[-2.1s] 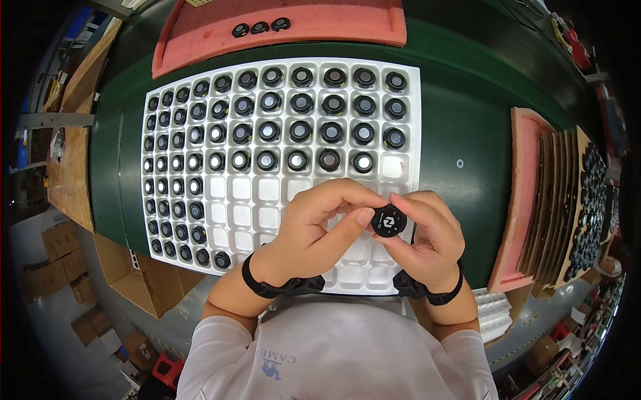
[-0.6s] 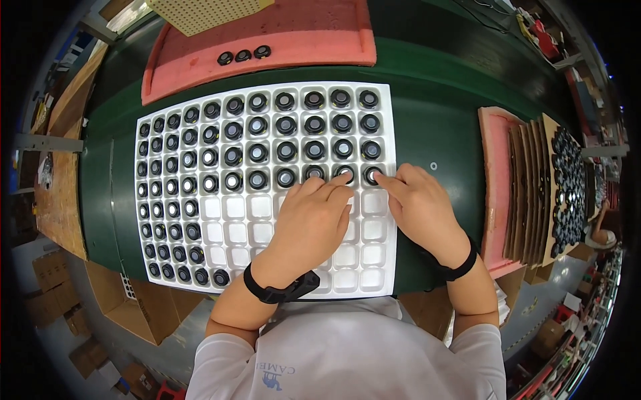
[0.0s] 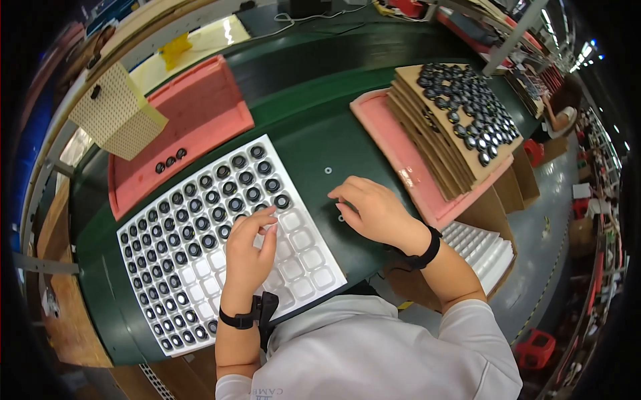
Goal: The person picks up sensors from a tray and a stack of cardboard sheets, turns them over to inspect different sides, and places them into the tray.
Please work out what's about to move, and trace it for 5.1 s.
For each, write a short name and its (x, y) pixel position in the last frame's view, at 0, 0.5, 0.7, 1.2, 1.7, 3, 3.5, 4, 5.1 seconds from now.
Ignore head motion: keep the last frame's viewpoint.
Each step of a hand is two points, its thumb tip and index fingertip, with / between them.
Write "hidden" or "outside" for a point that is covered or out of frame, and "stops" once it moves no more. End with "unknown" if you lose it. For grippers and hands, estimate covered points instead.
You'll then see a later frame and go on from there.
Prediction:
left hand: (272, 229)/(273, 222) (280, 254)/(282, 250) (283, 264)/(284, 263) (319, 265)/(320, 272) (334, 272)/(331, 282) (293, 307)/(291, 309) (298, 308)/(296, 311) (328, 292)/(321, 297) (415, 214)/(400, 214)
right hand: (344, 205)/(338, 197) (400, 230)/(400, 224) (406, 235)/(405, 230) (417, 249)/(417, 246) (423, 231)/(423, 227) (370, 222)/(346, 216) (374, 227)/(349, 218) (399, 243)/(387, 237) (457, 225)/(456, 225)

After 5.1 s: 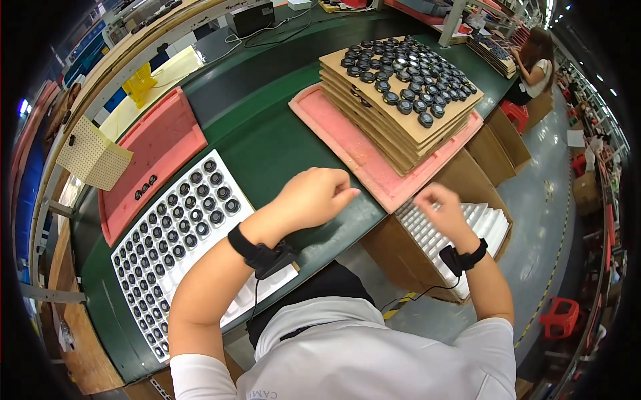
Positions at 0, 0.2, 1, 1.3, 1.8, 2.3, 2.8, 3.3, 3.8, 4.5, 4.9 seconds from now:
pink foam tray with stacked cardboard sheets of sensors: (391, 115) (390, 115) (399, 111) (400, 107) (382, 110) (363, 123) (362, 125) (358, 124) (339, 136) (330, 145) (324, 138)
round black sensor: (426, 120) (426, 120) (439, 120) (441, 120) (425, 120) (408, 137) (406, 131) (390, 133) (363, 146) (336, 164) (334, 167)
round black sensor: (438, 111) (438, 111) (449, 111) (450, 112) (436, 111) (421, 123) (418, 117) (405, 121) (381, 130) (358, 145) (356, 146)
round black sensor: (420, 106) (420, 106) (437, 107) (438, 107) (422, 105) (405, 121) (400, 113) (385, 116) (357, 127) (322, 137) (322, 137)
left hand: (354, 194)/(339, 197) (378, 206)/(372, 201) (398, 210)/(397, 200) (396, 211)/(397, 201) (374, 223)/(375, 213) (368, 246)/(376, 230) (389, 249)/(387, 234) (353, 235)/(345, 220) (327, 246)/(321, 238) (311, 261)/(306, 247) (318, 179)/(308, 165)
right hand: (421, 200)/(421, 201) (460, 152)/(459, 149) (465, 134)/(468, 128) (464, 134)/(466, 126) (451, 138)/(453, 126) (440, 141)/(452, 135) (436, 141)/(444, 135) (430, 150)/(440, 141) (413, 157)/(425, 145) (409, 156)/(412, 138) (357, 149)/(361, 132)

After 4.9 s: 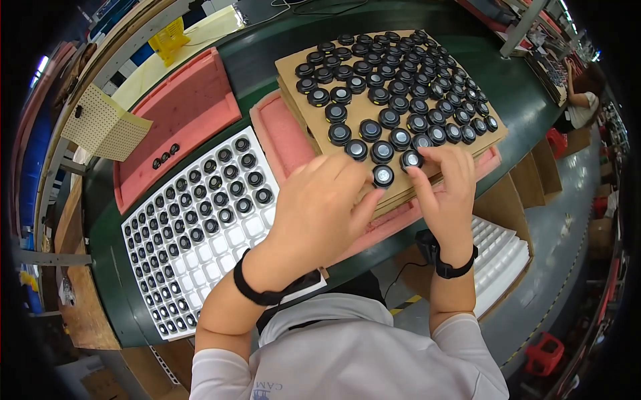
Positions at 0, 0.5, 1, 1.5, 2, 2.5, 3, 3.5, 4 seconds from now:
round black sensor: (383, 176) (403, 181) (290, 277) (271, 287) (276, 285) (267, 291) (269, 290) (285, 289) (289, 295)
round black sensor: (411, 160) (422, 169) (310, 263) (273, 279) (279, 277) (298, 257) (382, 173) (356, 180) (356, 180)
left hand: (371, 200)/(365, 183) (386, 199)/(375, 181) (273, 292)/(261, 273) (247, 300)/(236, 287) (253, 301)/(232, 276) (250, 300)/(243, 287) (259, 295)/(248, 281) (263, 299)/(256, 286) (266, 304)/(258, 292)
right hand: (416, 171)/(425, 153) (414, 186)/(421, 164) (300, 275)/(295, 249) (268, 292)/(256, 278) (279, 294)/(269, 275) (300, 264)/(292, 248) (384, 168)/(391, 158) (341, 232)/(343, 234) (278, 297)/(272, 282)

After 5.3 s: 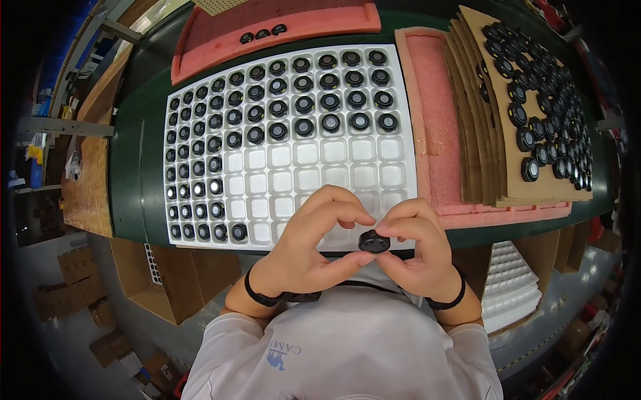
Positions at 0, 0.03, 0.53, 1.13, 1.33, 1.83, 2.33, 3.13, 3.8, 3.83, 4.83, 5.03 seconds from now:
round black sensor: (374, 241) (374, 242) (379, 242) (374, 232) (374, 232) (373, 237) (371, 224) (349, 225) (237, 80) (232, 72) (238, 44) (239, 42)
left hand: (362, 252)/(369, 221) (362, 252)/(370, 223) (366, 256)/(374, 228) (362, 250)/(371, 213) (363, 249)/(370, 214) (364, 247)/(364, 215) (363, 239)/(368, 206) (341, 226)/(365, 194) (248, 89)/(244, 75) (245, 80)/(240, 68) (232, 43)/(230, 40) (250, 41)/(249, 36)
right hand: (369, 250)/(378, 225) (369, 250)/(378, 228) (382, 248)/(389, 233) (380, 248)/(387, 227) (382, 248)/(387, 230) (376, 249)/(392, 232) (373, 241)/(386, 232) (395, 226)/(396, 216) (372, 225)/(368, 213) (372, 226)/(367, 213) (370, 229)/(367, 218) (372, 231)/(368, 220)

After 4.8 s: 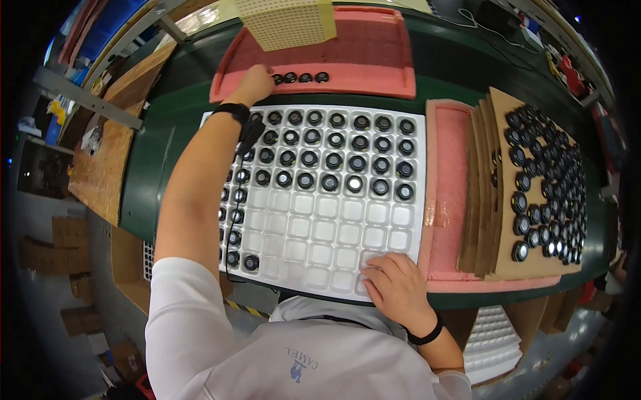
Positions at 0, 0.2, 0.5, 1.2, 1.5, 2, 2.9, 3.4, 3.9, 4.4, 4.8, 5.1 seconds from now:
round black sensor: (520, 251) (520, 251) (520, 251) (514, 256) (510, 260) (460, 275) (330, 259) (328, 252) (307, 260) (325, 259) (339, 261) (341, 267)
round black sensor: (522, 225) (522, 225) (522, 225) (524, 244) (522, 248) (487, 287) (398, 272) (394, 265) (391, 260) (387, 255) (373, 263) (374, 270)
left hand: (272, 76)/(270, 72) (290, 82)/(291, 76) (422, 197)/(433, 190) (506, 259)/(521, 244) (500, 264)/(518, 251) (448, 287)/(464, 270) (332, 262)/(334, 247) (329, 249)/(331, 233) (310, 263)/(310, 251) (331, 267)/(328, 249) (341, 276)/(343, 255) (337, 281)/(341, 253)
right hand: (370, 281)/(369, 272) (371, 284)/(370, 275) (436, 298)/(440, 293) (522, 260)/(535, 240) (518, 260)/(534, 244) (474, 298)/(499, 278) (398, 284)/(408, 271) (392, 282)/(403, 272) (308, 155)/(310, 143) (373, 267)/(375, 249) (366, 280)/(373, 262) (366, 286)/(381, 262)

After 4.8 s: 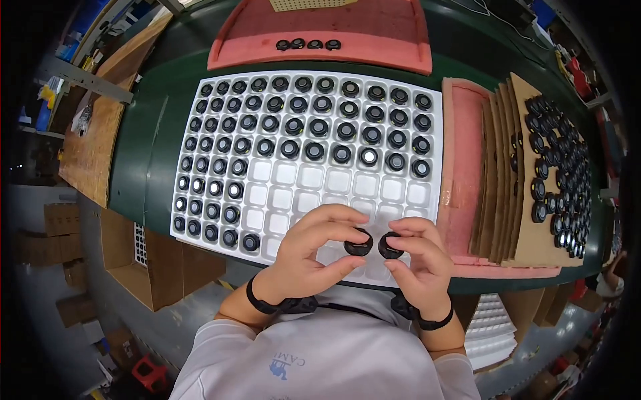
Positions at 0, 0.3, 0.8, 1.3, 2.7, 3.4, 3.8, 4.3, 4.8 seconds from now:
round black sensor: (358, 242) (361, 249) (361, 253) (364, 252) (359, 251) (359, 251) (291, 226) (264, 169) (269, 170)
round black sensor: (392, 245) (395, 252) (393, 254) (393, 253) (388, 256) (392, 253) (356, 230) (292, 173) (291, 172)
left hand: (357, 259)/(362, 235) (353, 264)/(363, 232) (355, 269)/(364, 238) (363, 267)/(366, 247) (359, 267)/(365, 253) (364, 257)/(366, 238) (293, 235)/(299, 213) (263, 170)/(258, 162) (262, 167)/(263, 160)
right hand: (383, 263)/(393, 244) (384, 270)/(405, 243) (382, 270)/(404, 247) (385, 268)/(398, 248) (379, 274)/(384, 250) (386, 256)/(393, 239) (363, 239)/(352, 219) (297, 176)/(297, 163) (297, 173)/(295, 162)

